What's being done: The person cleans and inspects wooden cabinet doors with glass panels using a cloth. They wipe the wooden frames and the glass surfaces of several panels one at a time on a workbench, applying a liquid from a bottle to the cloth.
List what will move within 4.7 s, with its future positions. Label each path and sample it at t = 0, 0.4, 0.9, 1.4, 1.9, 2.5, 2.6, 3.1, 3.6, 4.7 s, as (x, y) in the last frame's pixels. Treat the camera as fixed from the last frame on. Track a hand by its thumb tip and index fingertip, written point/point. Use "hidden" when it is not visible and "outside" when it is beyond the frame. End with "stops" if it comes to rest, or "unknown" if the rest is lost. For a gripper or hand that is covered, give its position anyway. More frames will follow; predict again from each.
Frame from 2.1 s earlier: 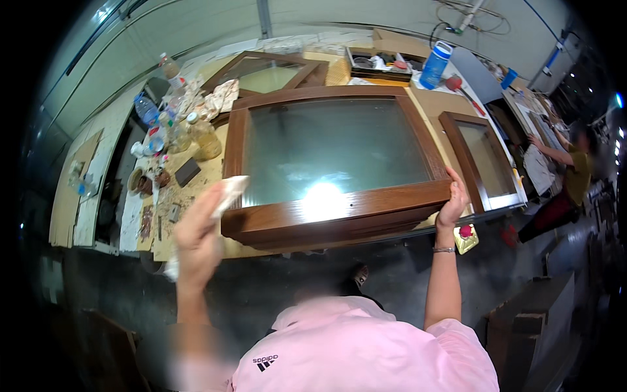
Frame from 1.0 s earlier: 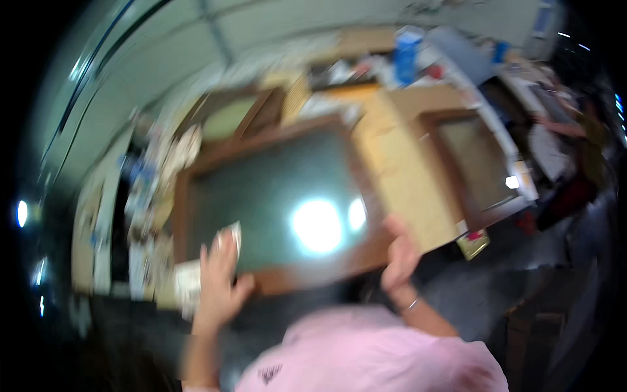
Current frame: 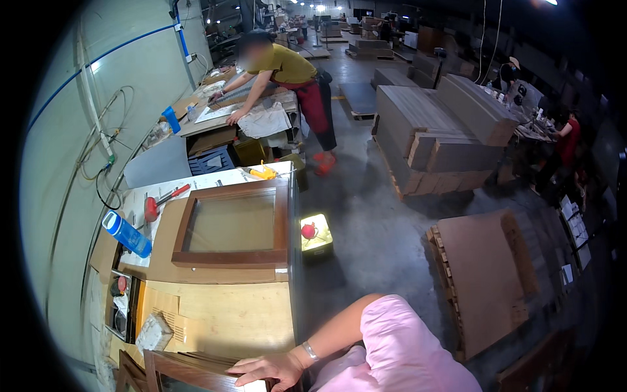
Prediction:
large wooden cabinet door with glass panel: (201, 382) (192, 367) (208, 352) outside outside outside outside outside outside outside
left hand: outside outside outside outside (220, 378)/(201, 357) (215, 372)/(188, 352) (262, 390)/(231, 362) outside/(164, 378) outside/(166, 386) (162, 383)/(157, 381)
right hand: outside/(238, 383) outside/(241, 384) outside/(243, 387) outside/(250, 388) (265, 373)/(243, 363) (266, 373)/(246, 363) (265, 373)/(246, 362) (263, 371)/(243, 361) (262, 368)/(243, 360) (263, 375)/(243, 366)

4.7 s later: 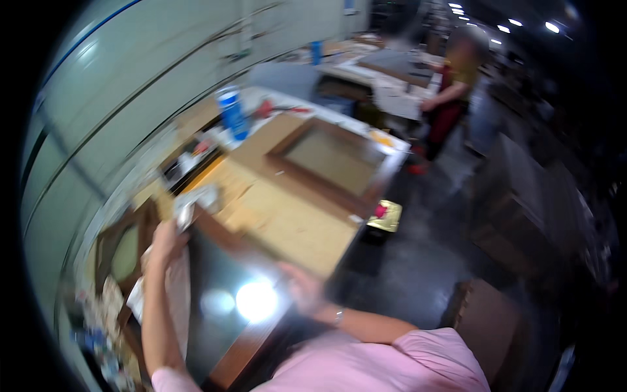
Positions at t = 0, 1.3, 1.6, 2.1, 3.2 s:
large wooden cabinet door with glass panel: (218, 294) (206, 296) (205, 303) (205, 306) (217, 283)
stained white cloth: (168, 279) (165, 336) (174, 356) (171, 365) (224, 303)
left hand: (183, 236)/(178, 232) (137, 331)/(131, 316) (144, 375)/(143, 366) (123, 352)/(114, 335) outside
right hand: (292, 282)/(282, 264) (287, 256)/(282, 246) (243, 238)/(255, 242) (244, 241)/(260, 230) (255, 227)/(267, 220)

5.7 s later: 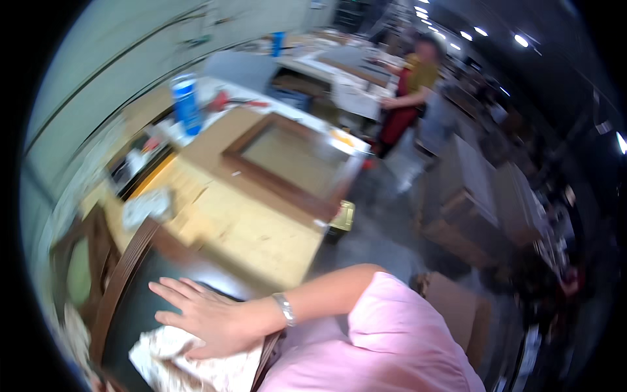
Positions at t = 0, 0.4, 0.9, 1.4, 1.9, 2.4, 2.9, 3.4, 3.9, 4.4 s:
large wooden cabinet door with glass panel: (171, 318) (171, 318) (171, 318) (171, 318) (181, 334) (182, 339) (188, 340) stops
stained white cloth: (186, 363) (238, 332) (257, 272) (260, 308) (264, 317) (271, 317) (277, 325) stops
small metal scraper blade: hidden (109, 327) (119, 308) (118, 310) (125, 313) (124, 317) (126, 316) (127, 310) stops
left hand: (104, 382)/(100, 369) (114, 330)/(108, 320) (115, 316)/(114, 309) (115, 319)/(115, 312) (123, 319)/(119, 313) (122, 326)/(118, 317) (122, 324)/(120, 317) stops
right hand: (197, 354)/(164, 314) (226, 363)/(211, 354) (229, 274)/(208, 270) (275, 371)/(240, 348) (267, 364)/(257, 357) (262, 375)/(263, 367) (271, 379)/(268, 370) (272, 382)/(264, 373) (278, 381)/(268, 370) (273, 379)/(264, 370)

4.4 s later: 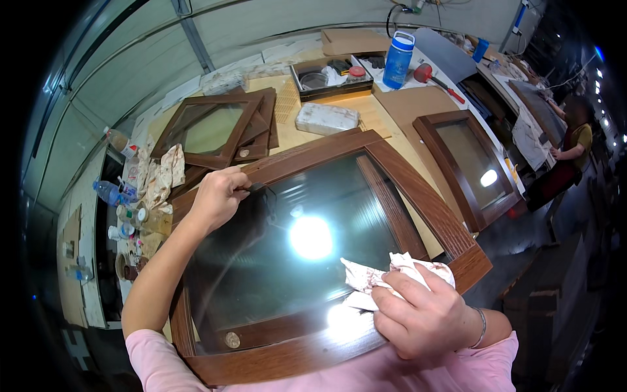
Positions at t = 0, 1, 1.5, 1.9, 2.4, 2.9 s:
large wooden cabinet door with glass panel: (309, 247) (310, 245) (312, 243) (313, 245) (293, 249) (275, 239)
stained white cloth: (387, 277) (388, 276) (387, 276) (387, 278) (385, 281) (361, 265)
small metal scraper blade: (255, 187) (255, 188) (252, 190) (258, 189) (173, 154) (168, 266)
left hand: (242, 194)/(244, 185) (242, 194)/(244, 187) (243, 196)/(244, 191) (243, 195)/(242, 195) (169, 175)/(170, 165) (168, 272)/(167, 265)
right hand: (391, 322)/(393, 309) (387, 319)/(397, 311) (394, 320)/(395, 309) (390, 322)/(392, 309) (387, 315)/(388, 310) (374, 298)/(370, 292)

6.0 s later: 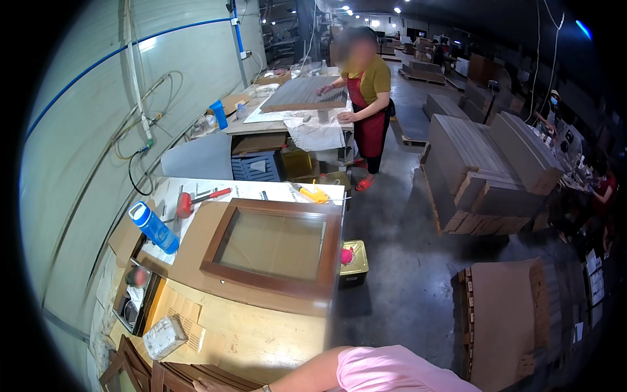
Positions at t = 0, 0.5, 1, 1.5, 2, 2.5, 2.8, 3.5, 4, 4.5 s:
large wooden cabinet door with glass panel: (181, 384) (181, 384) (181, 384) outside outside stops
right hand: outside/(197, 380) outside/(195, 378) outside/(197, 376) (211, 387)/(214, 370) outside unknown

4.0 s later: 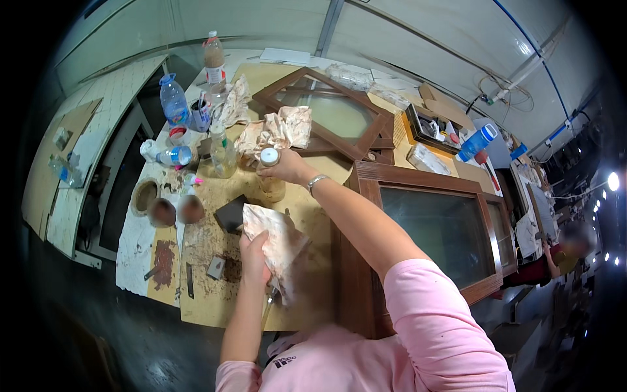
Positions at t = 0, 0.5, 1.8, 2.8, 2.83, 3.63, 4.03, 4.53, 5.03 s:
large wooden cabinet door with glass panel: (431, 235) (431, 235) (431, 235) (413, 241) (414, 240) (432, 239) (441, 232) (451, 238) (446, 239)
stained white cloth: (274, 243) (276, 249) (270, 245) (414, 154) (416, 159) (365, 193) (459, 256) (460, 246) (463, 235)
white-capped bottle of yellowish liquid: (271, 178) (296, 165) (288, 166) (296, 172) stops
left hand: (267, 232)/(267, 218) (267, 222)/(264, 201) (243, 221)/(256, 212) (430, 157)/(428, 142) (440, 166)/(438, 147) (384, 205)/(384, 196) (469, 275)/(471, 267) (457, 267)/(470, 267) (466, 265)/(478, 260)
right hand: (259, 176)/(264, 162) (270, 199)/(269, 190) (262, 172)/(265, 166) (475, 223)/(479, 230) (474, 223)/(477, 230) (473, 231)/(474, 231) (478, 223)/(472, 232) stops

